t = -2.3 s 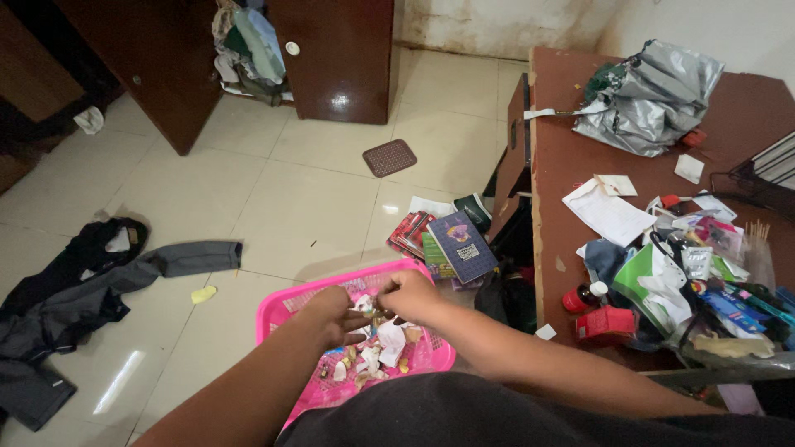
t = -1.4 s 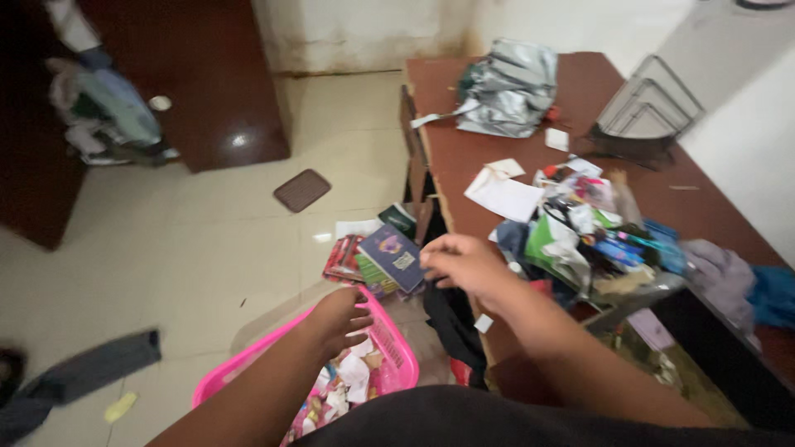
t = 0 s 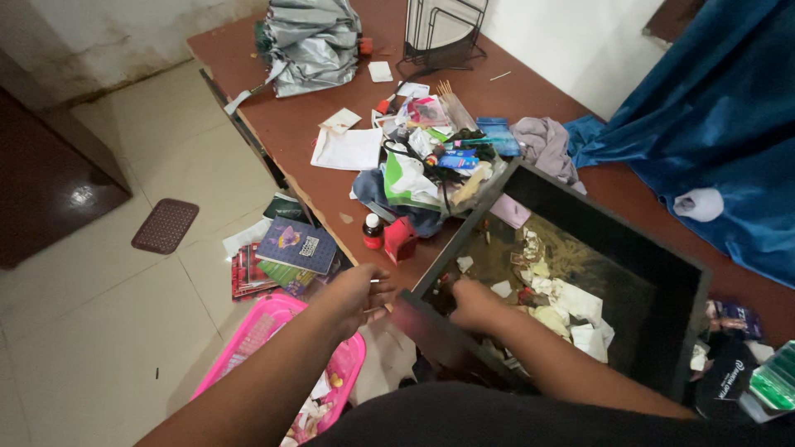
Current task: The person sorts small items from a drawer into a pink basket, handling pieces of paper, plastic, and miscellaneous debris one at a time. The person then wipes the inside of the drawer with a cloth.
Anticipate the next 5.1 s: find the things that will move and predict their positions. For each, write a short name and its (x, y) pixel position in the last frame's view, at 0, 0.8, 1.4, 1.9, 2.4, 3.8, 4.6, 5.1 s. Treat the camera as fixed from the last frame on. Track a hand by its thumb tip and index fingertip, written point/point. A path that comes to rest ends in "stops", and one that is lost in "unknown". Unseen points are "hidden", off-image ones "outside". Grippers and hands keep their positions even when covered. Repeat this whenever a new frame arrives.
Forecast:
wad of cream paper scraps: (574, 302) (574, 302) (574, 302) (574, 302) (574, 302) (540, 310) (537, 305) (544, 304)
left hand: (379, 272)/(387, 277) (392, 246)/(401, 251) (368, 246)/(362, 265) (258, 357)/(241, 358) (405, 280)/(401, 279) (579, 318)/(602, 333) (563, 335)/(568, 333) (590, 342)/(585, 339)
right hand: (448, 320)/(452, 300) (471, 293)/(471, 290) (451, 244)/(449, 241) (506, 282)/(506, 280) (506, 360)/(492, 333) (632, 325)/(593, 320) (642, 344)/(635, 330) (599, 341)/(600, 336)

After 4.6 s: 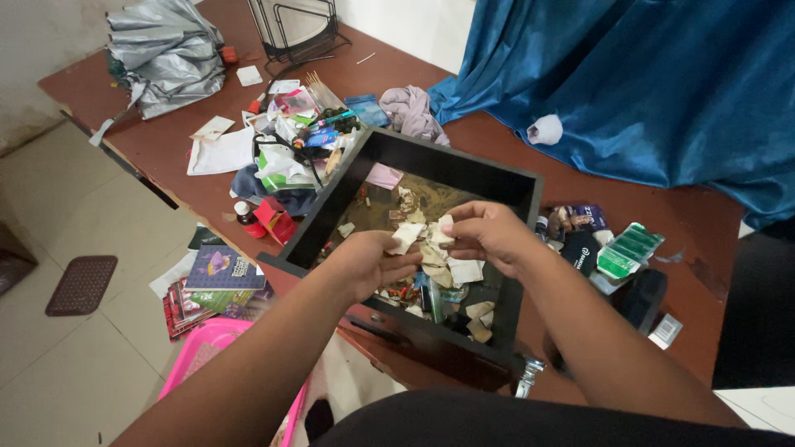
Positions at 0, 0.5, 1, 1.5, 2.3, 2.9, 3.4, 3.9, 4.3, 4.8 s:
wad of cream paper scraps: (410, 237) (412, 234) (398, 247) (392, 252) hidden hidden (373, 242) (382, 245) (392, 253) (363, 257)
small green plastic tube: (435, 299) (435, 299) (435, 299) (435, 299) (435, 299) (435, 299) (435, 299) (435, 299) (435, 299) (475, 270)
left hand: (394, 241)/(406, 241) (409, 238)/(413, 240) (381, 246)/(383, 236) (399, 265)/(396, 272) (370, 253)/(372, 261) (377, 253)/(381, 264) (383, 242)/(388, 248) (401, 244)/(403, 251) (396, 244)/(399, 255) (370, 235)/(375, 238)
right hand: (446, 227)/(448, 220) (416, 235)/(421, 233) (407, 247)/(408, 242) (407, 275)/(403, 271) (446, 246)/(451, 237) (427, 250)/(434, 241) (458, 279)/(459, 255) (428, 265)/(437, 254) (417, 257)/(416, 255) (419, 309)/(428, 283)

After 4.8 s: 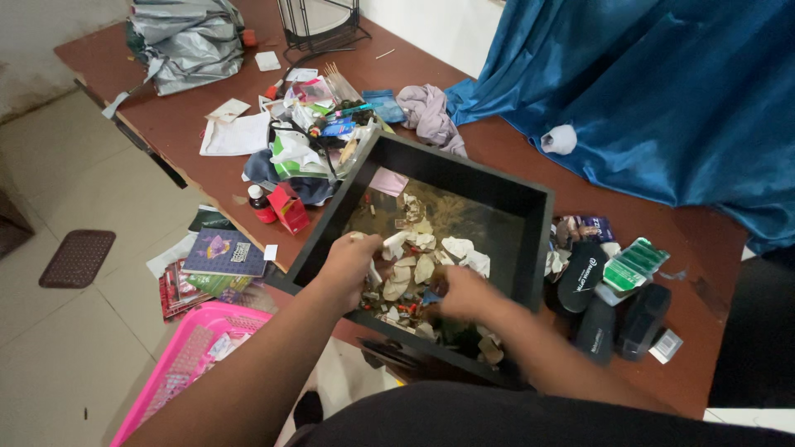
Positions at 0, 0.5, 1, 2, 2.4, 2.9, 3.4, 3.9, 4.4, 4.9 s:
wad of cream paper scraps: (369, 258) (361, 243) (379, 244) (363, 242) (357, 241) (377, 251) (397, 260) (392, 271) stops
small green plastic tube: (495, 283) (542, 252) (585, 223) hidden hidden hidden hidden hidden hidden hidden
small round tan cap: hidden hidden hidden hidden hidden hidden hidden hidden (492, 358) (548, 277)
left hand: (380, 239)/(385, 242) (384, 256)/(378, 250) (390, 257)/(395, 257) (422, 299)/(399, 273) (385, 257)/(372, 263) (388, 265)/(373, 277) (397, 277)/(399, 258) (399, 274)/(397, 264) (400, 274)/(396, 267) (399, 275)/(395, 271)
right hand: (424, 317)/(435, 291) (448, 317)/(444, 299) (590, 211)/(590, 215) (467, 291)/(468, 266) (462, 277)/(466, 260) (493, 248)/(495, 246) (476, 301)/(482, 296) (475, 293)/(475, 291) (511, 272)/(522, 277) (491, 363)/(481, 346)

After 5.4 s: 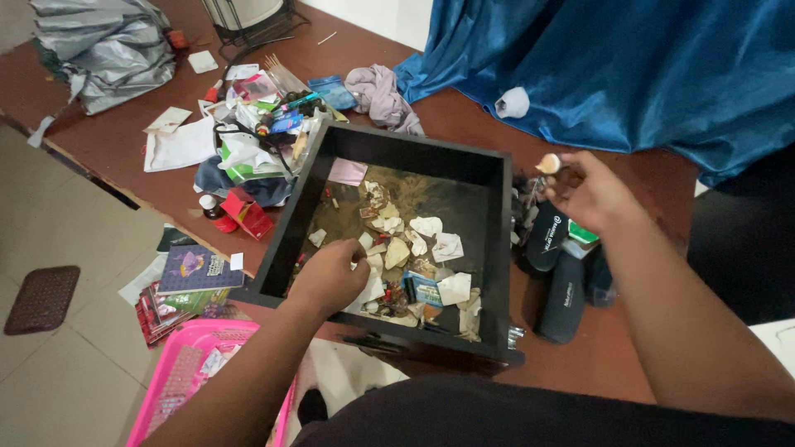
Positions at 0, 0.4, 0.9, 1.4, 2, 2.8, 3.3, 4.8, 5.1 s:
purple packet: (557, 185) (557, 185) (557, 185) (557, 185) (570, 171) (173, 346) hidden hidden (208, 443)
blue and green sachet: (425, 289) (425, 289) (425, 289) (425, 289) (425, 289) hidden hidden (246, 267) (186, 392)
wad of cream paper scraps: hidden hidden hidden (391, 222) (392, 250) (93, 369) hidden hidden hidden
small round tan cap: (548, 164) (530, 211) hidden hidden hidden hidden hidden hidden hidden
left hand: (364, 262)/(360, 260) (364, 261)/(359, 258) (366, 260)/(361, 257) (396, 194)/(398, 208) (394, 225)/(398, 234) (110, 366)/(137, 364) (160, 306)/(186, 321) (228, 266)/(238, 277) (124, 398)/(98, 419)
right hand: (566, 157)/(555, 162) (573, 179)/(570, 178) (525, 202)/(527, 190) (532, 136)/(536, 123) (578, 176)/(580, 162) (200, 267)/(206, 265) (226, 262)/(234, 261) (318, 254)/(314, 254) (304, 232)/(302, 235)

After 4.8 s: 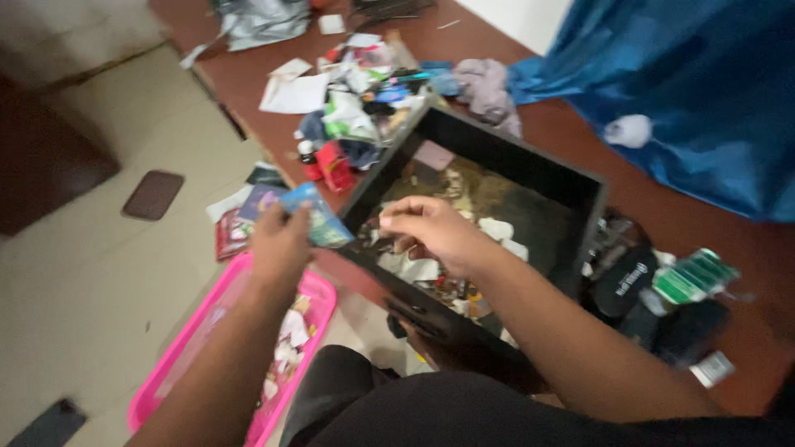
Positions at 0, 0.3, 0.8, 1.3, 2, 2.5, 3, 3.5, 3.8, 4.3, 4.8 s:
blue and green sachet: (316, 216) (235, 307) hidden hidden (267, 348) (267, 348) (267, 348) hidden hidden hidden hidden
bunch of stained crumpled paper: (415, 269) (415, 269) (415, 269) hidden hidden (418, 209) (429, 231) (429, 231) (429, 231) (451, 261) (492, 245)
left hand: (306, 208)/(311, 220) (192, 293)/(169, 303) (392, 193)/(386, 198) (454, 236)/(450, 225) (254, 185)/(263, 182) (175, 248)/(187, 254) (188, 259)/(161, 261) (336, 209)/(336, 197) (410, 242)/(397, 239) (422, 251)/(424, 235) (460, 238)/(459, 234)
right hand: (389, 221)/(385, 220) (381, 197)/(379, 199) (453, 290)/(471, 275) (449, 247)/(449, 242) (416, 277)/(406, 263) (423, 226)/(432, 230) (387, 207)/(397, 204) (437, 240)/(450, 236) (438, 283)/(443, 255) (456, 279)/(466, 274) (506, 248)/(500, 247)

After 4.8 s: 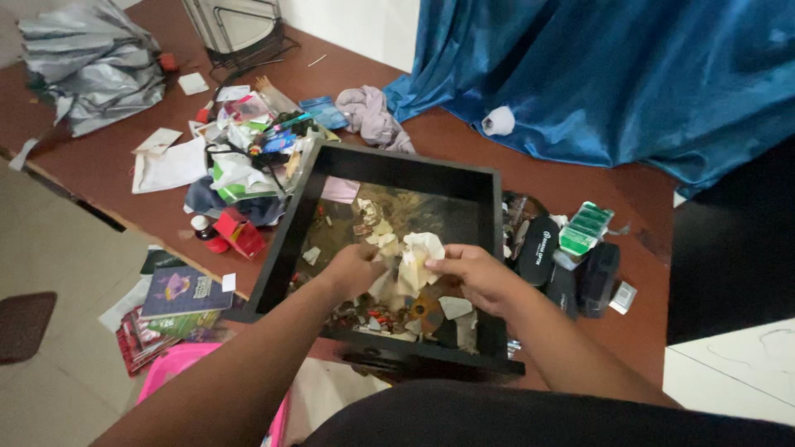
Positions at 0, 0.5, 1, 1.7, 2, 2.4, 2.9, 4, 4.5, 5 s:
bunch of stained crumpled paper: (416, 261) (396, 282) (392, 269) (384, 288) (364, 276) (321, 271) stops
white paper scrap: hidden (415, 241) (415, 241) (415, 241) (415, 241) (415, 241) (415, 241) (392, 234) (341, 216) (343, 215)
left hand: (385, 266)/(383, 262) (385, 260)/(397, 279) (376, 276)/(388, 270) (375, 278)/(377, 267) (354, 273)/(354, 265) (314, 277)/(308, 276) stops
right hand: (427, 263)/(422, 263) (401, 274)/(403, 275) (401, 283)/(399, 258) (391, 276)/(392, 271) (380, 267)/(377, 261) (362, 200)/(357, 189) (349, 206)/(349, 198) (389, 225)/(382, 218) (335, 201)/(338, 198) (344, 198)/(340, 194)

